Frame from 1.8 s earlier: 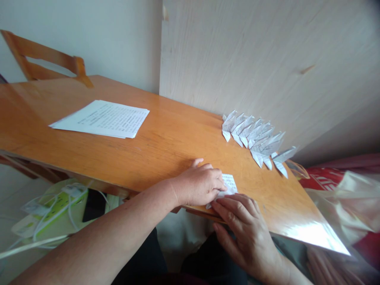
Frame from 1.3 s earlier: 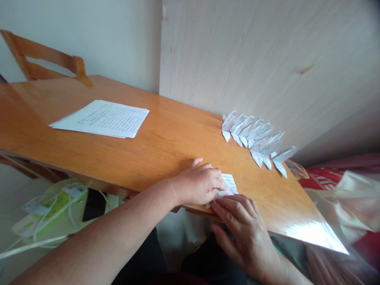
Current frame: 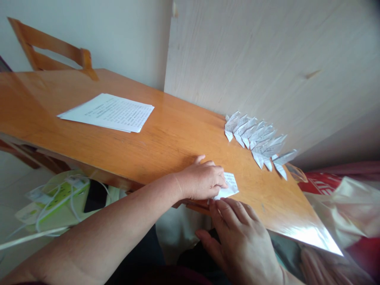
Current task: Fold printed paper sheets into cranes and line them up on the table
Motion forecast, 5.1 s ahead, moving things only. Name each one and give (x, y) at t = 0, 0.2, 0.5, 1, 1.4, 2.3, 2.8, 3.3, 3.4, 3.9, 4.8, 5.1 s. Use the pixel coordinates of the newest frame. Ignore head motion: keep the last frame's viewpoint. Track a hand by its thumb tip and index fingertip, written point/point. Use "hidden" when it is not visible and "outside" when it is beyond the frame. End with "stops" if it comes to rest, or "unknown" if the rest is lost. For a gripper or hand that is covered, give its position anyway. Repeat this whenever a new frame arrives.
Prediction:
left hand: (219, 188)/(227, 192) (218, 187)/(226, 191) (221, 189)/(227, 192) (220, 197)/(228, 190) (223, 196)/(228, 183) (222, 196)/(232, 191) (222, 195)/(232, 191) (220, 196)/(231, 191) (219, 196)/(231, 190) (223, 193)/(231, 192) (220, 187)/(228, 191) (219, 188)/(228, 190)
right hand: (200, 229)/(208, 206) (186, 253)/(192, 226) (201, 251)/(195, 236) (229, 209)/(223, 192) (228, 207)/(222, 193) (239, 193)/(244, 176) (230, 191)/(241, 170) (241, 187)/(245, 171) (240, 188)/(244, 171) (235, 192)/(241, 172) (227, 195)/(234, 174) (222, 197)/(230, 174)

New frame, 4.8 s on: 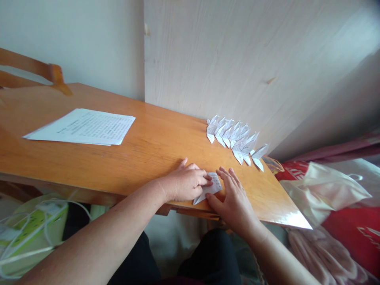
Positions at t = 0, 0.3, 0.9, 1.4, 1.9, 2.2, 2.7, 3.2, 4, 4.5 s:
partly folded printed paper: (210, 186) (209, 187) (206, 189) (208, 187) (210, 200) (212, 204) (206, 233) (207, 252) (194, 264) (198, 265)
left hand: (204, 188)/(213, 190) (203, 189)/(212, 189) (203, 190)/(213, 190) (201, 188)/(213, 189) (204, 204)/(214, 201) (198, 202)/(209, 186) (211, 233)/(209, 221) (215, 249)/(207, 240) (203, 259)/(193, 240) (188, 253)/(193, 242)
right hand: (212, 194)/(216, 173) (207, 197)/(212, 174) (201, 201)/(208, 174) (219, 212)/(222, 193) (212, 218)/(200, 228) (209, 224)/(204, 237) (213, 272)/outside outside outside outside

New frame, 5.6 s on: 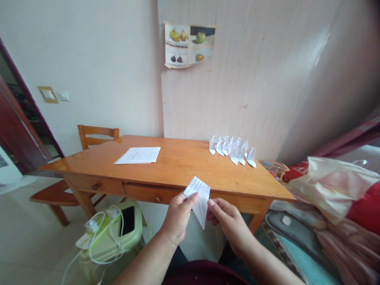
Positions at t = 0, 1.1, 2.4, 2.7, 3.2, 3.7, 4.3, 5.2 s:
partly folded printed paper: (199, 197) (206, 212) (208, 200) (208, 194) (201, 197) (205, 205) (204, 207) (209, 177)
left hand: (200, 194)/(202, 193) (208, 204)/(205, 211) (200, 196)/(198, 193) (212, 208)/(209, 195) (200, 198)/(202, 195) (204, 203)/(207, 198) (205, 204)/(206, 199) (203, 179)/(207, 180)
right hand: (209, 202)/(206, 212) (213, 197)/(211, 201) (214, 198)/(219, 209) (211, 198)/(210, 202) (218, 195)/(217, 199) (211, 202)/(216, 210) (209, 204)/(211, 206) (216, 181)/(213, 181)

